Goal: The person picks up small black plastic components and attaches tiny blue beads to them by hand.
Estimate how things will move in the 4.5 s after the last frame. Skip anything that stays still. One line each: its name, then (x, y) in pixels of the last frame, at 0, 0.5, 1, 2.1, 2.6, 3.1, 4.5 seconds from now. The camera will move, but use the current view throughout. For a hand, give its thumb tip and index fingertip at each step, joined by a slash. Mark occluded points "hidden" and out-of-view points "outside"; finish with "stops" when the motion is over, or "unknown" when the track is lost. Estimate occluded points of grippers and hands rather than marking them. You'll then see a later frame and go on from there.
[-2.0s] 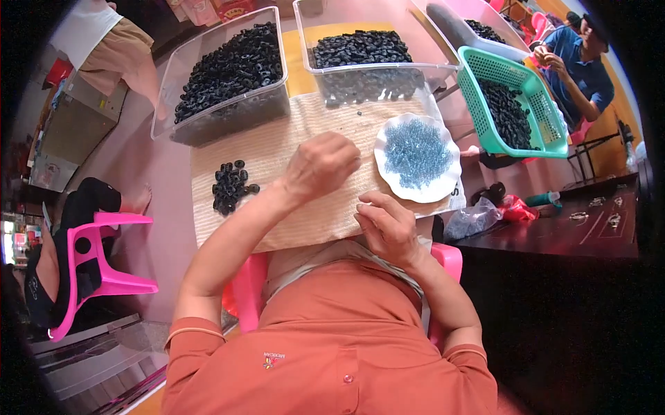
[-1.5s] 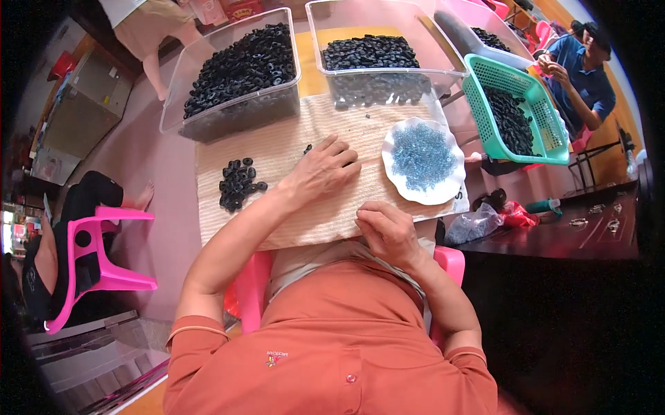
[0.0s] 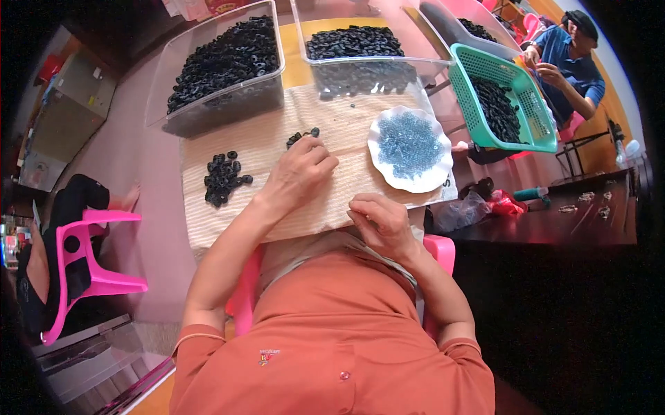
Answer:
small black plastic component: hidden (338, 197) (341, 199) (347, 202) (350, 205) (357, 209) (357, 208)
tiny blue bead: hidden hidden hidden hidden (404, 183) (359, 204) (361, 207)
left hand: (323, 171)/(327, 166) (340, 201)/(342, 191) (346, 205)/(346, 195) (349, 208)/(349, 198) (353, 211)/(355, 203) (356, 216)/(357, 199) (356, 215)/(357, 208)
right hand: (355, 215)/(355, 207) (417, 197)/(421, 180) (415, 194)/(413, 186) (421, 183)/(422, 177) (404, 186)/(408, 182) (364, 209)/(364, 206) (366, 204)/(363, 208)

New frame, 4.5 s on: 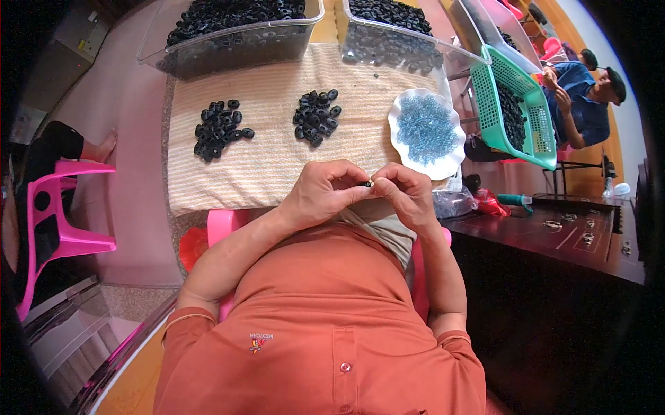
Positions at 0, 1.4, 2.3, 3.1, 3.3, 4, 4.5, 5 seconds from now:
right hand: (377, 180)/(372, 184) (371, 175)/(366, 177) (371, 184)/(371, 181) (363, 162)/(365, 160) (355, 131)/(358, 124) (335, 147)/(328, 134) (337, 144)/(332, 135) (340, 138)/(348, 135)

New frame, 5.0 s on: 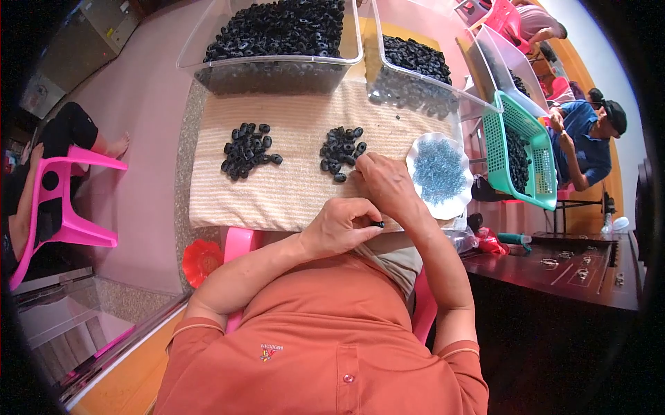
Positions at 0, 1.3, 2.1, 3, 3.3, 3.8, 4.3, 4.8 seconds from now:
small black plastic component: (378, 224) (367, 200) (368, 205) (364, 207) (364, 211) (364, 212) (364, 209) hidden
small black plastic component: hidden (375, 197) (372, 205) (367, 208) (367, 211) (366, 211) (366, 208) hidden
left hand: (377, 228)/(376, 219) (367, 207)/(368, 198) (365, 211)/(364, 201) (360, 213)/(354, 204) (360, 215)/(351, 208) (359, 216)/(350, 209) (359, 214)/(353, 204) (365, 219)/(355, 210)
right hand: (359, 173)/(366, 171) (376, 204)/(376, 196) (375, 210)/(377, 203) (372, 213)/(375, 209) (371, 217)/(375, 212) (370, 217)/(371, 212) (367, 219)/(372, 203) (361, 225)/(365, 212)

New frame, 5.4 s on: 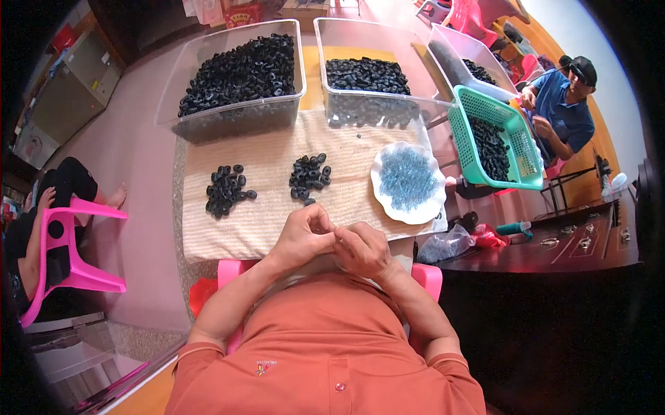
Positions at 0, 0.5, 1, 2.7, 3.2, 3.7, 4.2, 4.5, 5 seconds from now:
small black plastic component: hidden hidden hidden hidden (347, 194) (351, 213) (353, 221) stops
left hand: (338, 234)/(329, 229) (339, 237)/(330, 232) (343, 235)/(337, 228) (326, 176)/(331, 166) (346, 197)/(347, 190) (353, 217)/(351, 211) (354, 225)/(352, 218) stops
right hand: (339, 241)/(339, 230) (340, 242)/(338, 231) (340, 243)/(342, 228) (353, 237)/(355, 230) (404, 229)/(409, 212) (405, 226)/(410, 211) (403, 227)/(408, 218) (402, 226)/(407, 221) (405, 221)/(409, 219)

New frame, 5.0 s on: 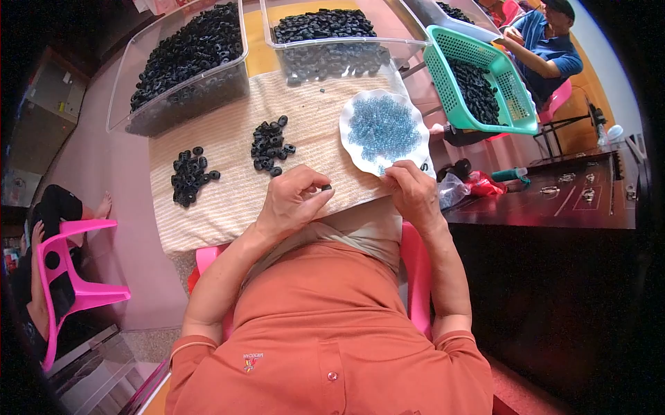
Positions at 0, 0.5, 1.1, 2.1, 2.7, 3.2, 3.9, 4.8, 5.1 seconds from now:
small black plastic component: (326, 188) (326, 185) (324, 180) (328, 181) hidden hidden hidden (270, 186) (269, 186)
tiny blue bead: hidden (393, 163) (387, 163) (331, 185) hidden hidden hidden hidden hidden
left hand: (329, 194)/(325, 184) (328, 191)/(326, 184) (326, 187)/(325, 177) (318, 179)/(317, 171) (322, 180)/(319, 174) (326, 183)/(322, 180) (288, 193)/(287, 186) (267, 193)/(264, 187) (269, 192)/(265, 187)
right hand: (387, 177)/(390, 174) (395, 166)/(398, 162) (389, 167)/(391, 161) (331, 191)/(334, 183) (333, 189)/(335, 182) (335, 191)/(334, 178) (305, 183)/(299, 173) (279, 170)/(282, 165) (283, 169)/(283, 163)

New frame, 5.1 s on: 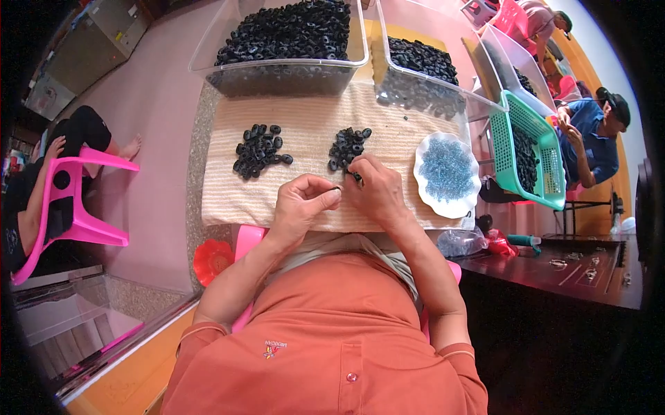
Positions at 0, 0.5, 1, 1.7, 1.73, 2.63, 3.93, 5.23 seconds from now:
small black plastic component: (337, 188) (348, 188) (367, 180) (374, 183) (375, 183) (376, 191) (377, 205) (379, 202)
small black plastic component: (357, 177) (370, 171) (375, 179) (386, 184) (386, 184) (381, 189) (381, 206) (382, 202)
left hand: (335, 194)/(332, 188) (346, 193)/(345, 185) (368, 185)/(367, 176) (378, 188)/(376, 182) (377, 188)/(376, 182) (377, 197)/(377, 190) (375, 210)/(373, 205) (377, 207)/(375, 202)
right hand: (350, 176)/(353, 171) (373, 174)/(371, 164) (376, 186)/(380, 181) (384, 190)/(382, 184) (385, 190)/(383, 184) (383, 195)/(387, 189) (384, 211)/(387, 206) (376, 210)/(386, 195)

